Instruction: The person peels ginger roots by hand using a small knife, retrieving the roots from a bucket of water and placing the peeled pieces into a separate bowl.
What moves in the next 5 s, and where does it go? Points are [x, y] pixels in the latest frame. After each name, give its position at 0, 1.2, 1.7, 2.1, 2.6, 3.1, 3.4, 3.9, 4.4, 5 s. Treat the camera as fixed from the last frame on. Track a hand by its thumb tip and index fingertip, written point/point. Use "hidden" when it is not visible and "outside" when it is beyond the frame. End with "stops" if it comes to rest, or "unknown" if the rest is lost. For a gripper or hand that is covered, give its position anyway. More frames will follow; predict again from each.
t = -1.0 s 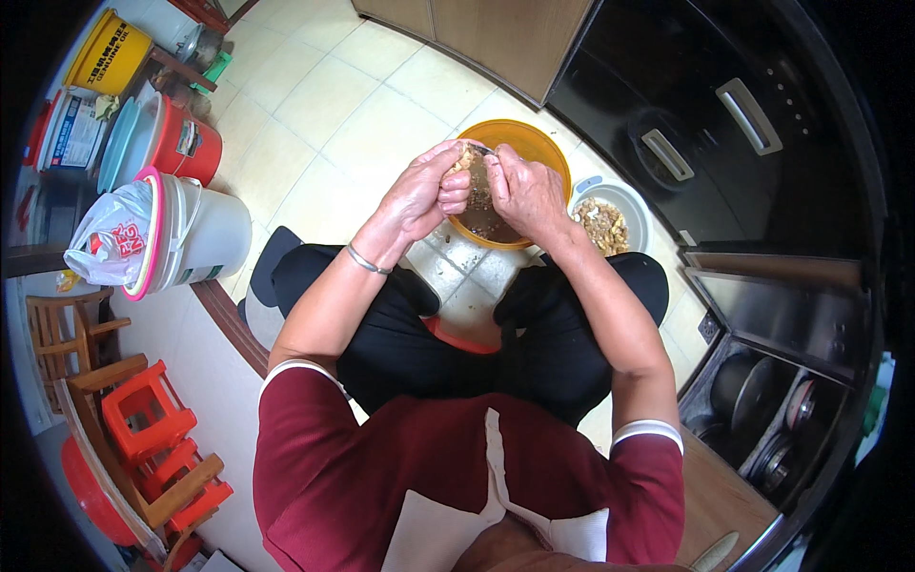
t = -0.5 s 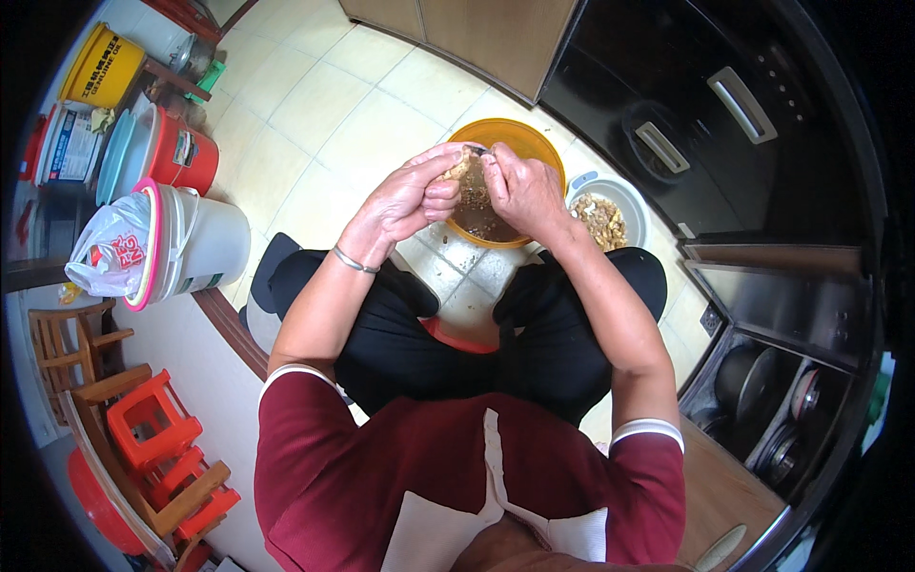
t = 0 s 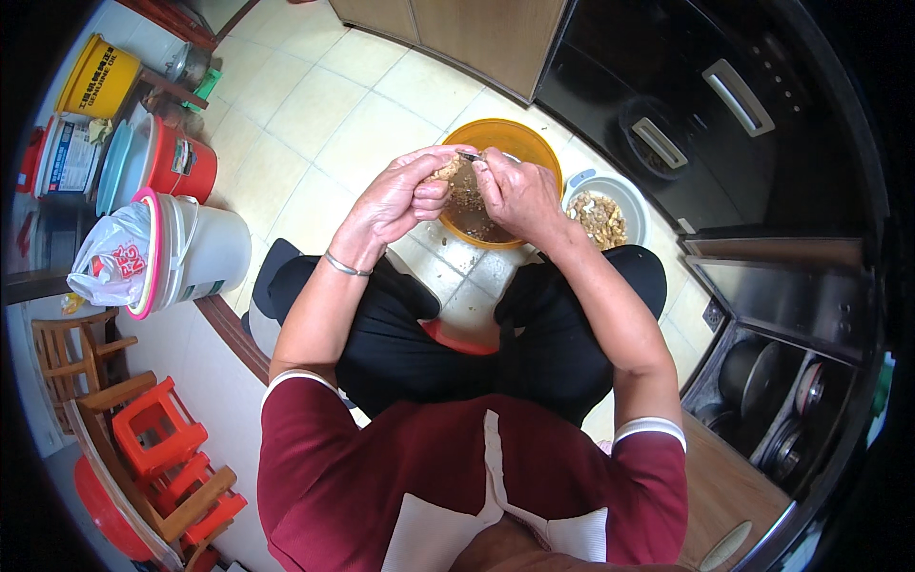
piece of ginger root: [446, 169] [449, 171] [445, 159] [456, 156] [436, 157] [434, 152] [441, 152] [452, 152] [440, 151] [452, 149]
left hand: [445, 154]/[471, 157] [448, 157]/[473, 155] [442, 147]/[476, 140] [449, 148]/[482, 141] [430, 139]/[476, 138] [429, 141]/[471, 125] [434, 139]/[464, 129] [435, 134]/[477, 136] [428, 127]/[482, 133] [440, 134]/[482, 130]
right hand: [481, 166]/[491, 171] [476, 170]/[485, 175] [484, 164]/[494, 168] [476, 160]/[486, 168] [478, 158]/[479, 155] [472, 161]/[475, 169] [467, 160]/[474, 170] [478, 159]/[484, 153] [480, 158]/[484, 161] [477, 157]/[482, 152]

